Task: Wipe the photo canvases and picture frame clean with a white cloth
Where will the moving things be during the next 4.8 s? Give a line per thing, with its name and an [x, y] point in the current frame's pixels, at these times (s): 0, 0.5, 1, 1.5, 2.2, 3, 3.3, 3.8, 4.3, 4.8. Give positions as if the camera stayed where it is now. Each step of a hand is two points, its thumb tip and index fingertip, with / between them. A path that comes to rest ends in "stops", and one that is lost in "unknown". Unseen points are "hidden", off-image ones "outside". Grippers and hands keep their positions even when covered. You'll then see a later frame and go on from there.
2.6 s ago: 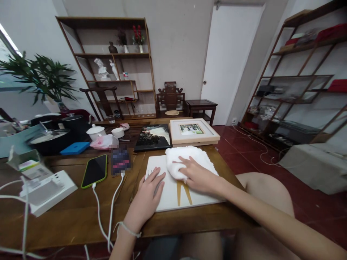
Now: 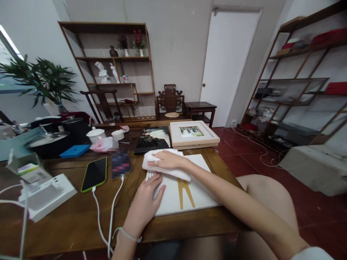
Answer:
white cloth: [164, 161] [201, 161] [219, 197] [202, 166] [197, 166] [188, 163] [189, 173] [191, 169] [178, 192] [187, 168]
left hand: [164, 186]/[165, 178] [164, 186]/[165, 178] [167, 188]/[165, 179] [164, 186]/[165, 179] [163, 186]/[165, 179] [163, 186]/[166, 179] [162, 185]/[166, 179] [162, 186]/[166, 178] [155, 179]/[154, 162] [164, 186]/[169, 180]
right hand: [147, 164]/[154, 166] [190, 157]/[192, 161] [227, 219]/[223, 222] [200, 180]/[200, 182] [182, 165]/[184, 170] [177, 168]/[179, 172] [187, 194]/[178, 191] [179, 171]/[181, 174] [177, 227]/[169, 223] [172, 167]/[179, 172]

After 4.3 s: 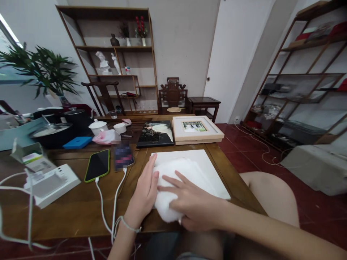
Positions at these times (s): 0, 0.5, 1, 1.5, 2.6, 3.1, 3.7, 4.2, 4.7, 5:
white cloth: [180, 186] [190, 163] [179, 157] [214, 177] [226, 193] [208, 160] [221, 155] [198, 161] [203, 184] [193, 157]
left hand: [157, 172]/[156, 155] [166, 180]/[171, 174] stops
right hand: [179, 220]/[171, 216] [175, 161]/[181, 167] [164, 158]/[170, 161] [211, 188]/[210, 188] [224, 205]/[228, 205] [200, 160]/[203, 165] [234, 167]/[229, 174] [197, 178]/[190, 174] [206, 213]/[199, 209] [186, 170]/[180, 170]

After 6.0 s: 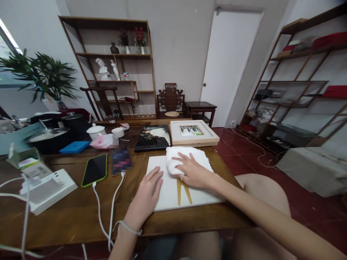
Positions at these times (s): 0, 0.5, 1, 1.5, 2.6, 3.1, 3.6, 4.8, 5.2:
white cloth: [188, 161] [191, 187] [173, 163] [181, 183] [203, 169] [202, 168] [206, 173] [206, 175] [185, 159]
left hand: [162, 180]/[165, 173] [161, 181]/[166, 174] [153, 174]/[155, 167] [158, 176]/[159, 165] [163, 182]/[164, 174] stops
right hand: [179, 175]/[173, 173] [187, 212]/[179, 208] [161, 181]/[158, 175] [170, 206]/[167, 198] [201, 184]/[201, 185] [200, 179]/[200, 181] [219, 195]/[210, 196] [215, 193]/[204, 193] [173, 158]/[170, 161]

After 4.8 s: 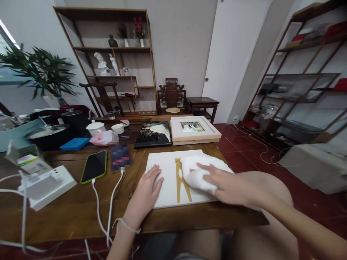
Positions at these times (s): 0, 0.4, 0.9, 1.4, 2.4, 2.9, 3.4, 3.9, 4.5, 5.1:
white cloth: [206, 173] [185, 156] [206, 158] [194, 194] [194, 201] [182, 160] [188, 185] [162, 156] [202, 155] [205, 168]
left hand: [162, 179]/[162, 171] [162, 178]/[163, 171] [161, 179]/[163, 172] [159, 177]/[163, 172] [159, 177]/[164, 171] [157, 172]/[158, 162] [157, 173]/[160, 164] [164, 181]/[168, 176] [163, 178]/[164, 172] [163, 179]/[165, 172]
right hand: [215, 191]/[205, 191] [172, 155]/[170, 158] [195, 155]/[193, 158] [187, 232]/[179, 223] [187, 246]/[178, 234] [173, 175]/[166, 172] [187, 211]/[177, 206] [155, 163]/[153, 165] [200, 161]/[196, 162] [211, 182]/[201, 183]

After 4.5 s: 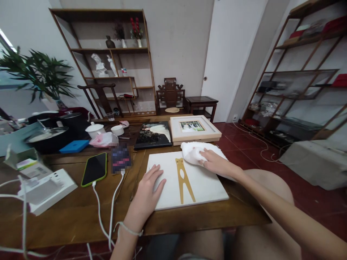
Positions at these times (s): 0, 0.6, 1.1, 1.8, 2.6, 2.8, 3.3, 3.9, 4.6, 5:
white cloth: [203, 155] [207, 168] [209, 170] [202, 160] [203, 158] [199, 157] [211, 181] [197, 199] [171, 161] [189, 186]
left hand: [165, 179]/[165, 173] [164, 180]/[166, 173] [164, 180]/[165, 173] [164, 179]/[164, 173] [164, 180]/[165, 173] [164, 180]/[165, 173] [165, 180]/[166, 173] [161, 180]/[166, 174] [149, 171]/[147, 158] [158, 176]/[163, 168]
right hand: [201, 161]/[197, 162] [213, 182]/[202, 183] [212, 185]/[206, 186] [199, 173]/[194, 172] [193, 163]/[190, 160] [193, 166]/[191, 166] [205, 191]/[202, 192] [197, 244]/[186, 231] [162, 181]/[158, 176] [195, 214]/[187, 210]

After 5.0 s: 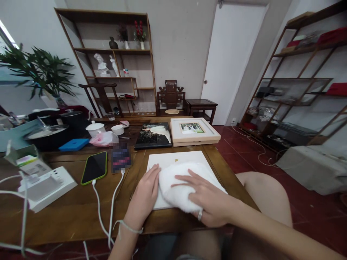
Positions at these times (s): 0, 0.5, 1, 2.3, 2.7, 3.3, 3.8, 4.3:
white cloth: [189, 186] [201, 160] [214, 177] [176, 165] [199, 180] [210, 165] [194, 181] [251, 161]
white-backed wedding photo canvas with yellow stand: [182, 179] [182, 179] [182, 179] [182, 179] [182, 179] [183, 180] [174, 182] [198, 160]
left hand: [158, 176]/[163, 168] [163, 181]/[165, 174] [165, 182]/[166, 175] [154, 173]/[157, 161] [153, 173]/[148, 160] [148, 171]/[146, 165] [131, 170]/[133, 156] [163, 177]/[151, 159]
right hand: [194, 213]/[186, 209] [199, 169]/[198, 171] [212, 179]/[212, 183] [172, 188]/[165, 184] [203, 198]/[197, 194] [202, 175]/[197, 177] [187, 213]/[178, 194] [220, 163]/[218, 159]

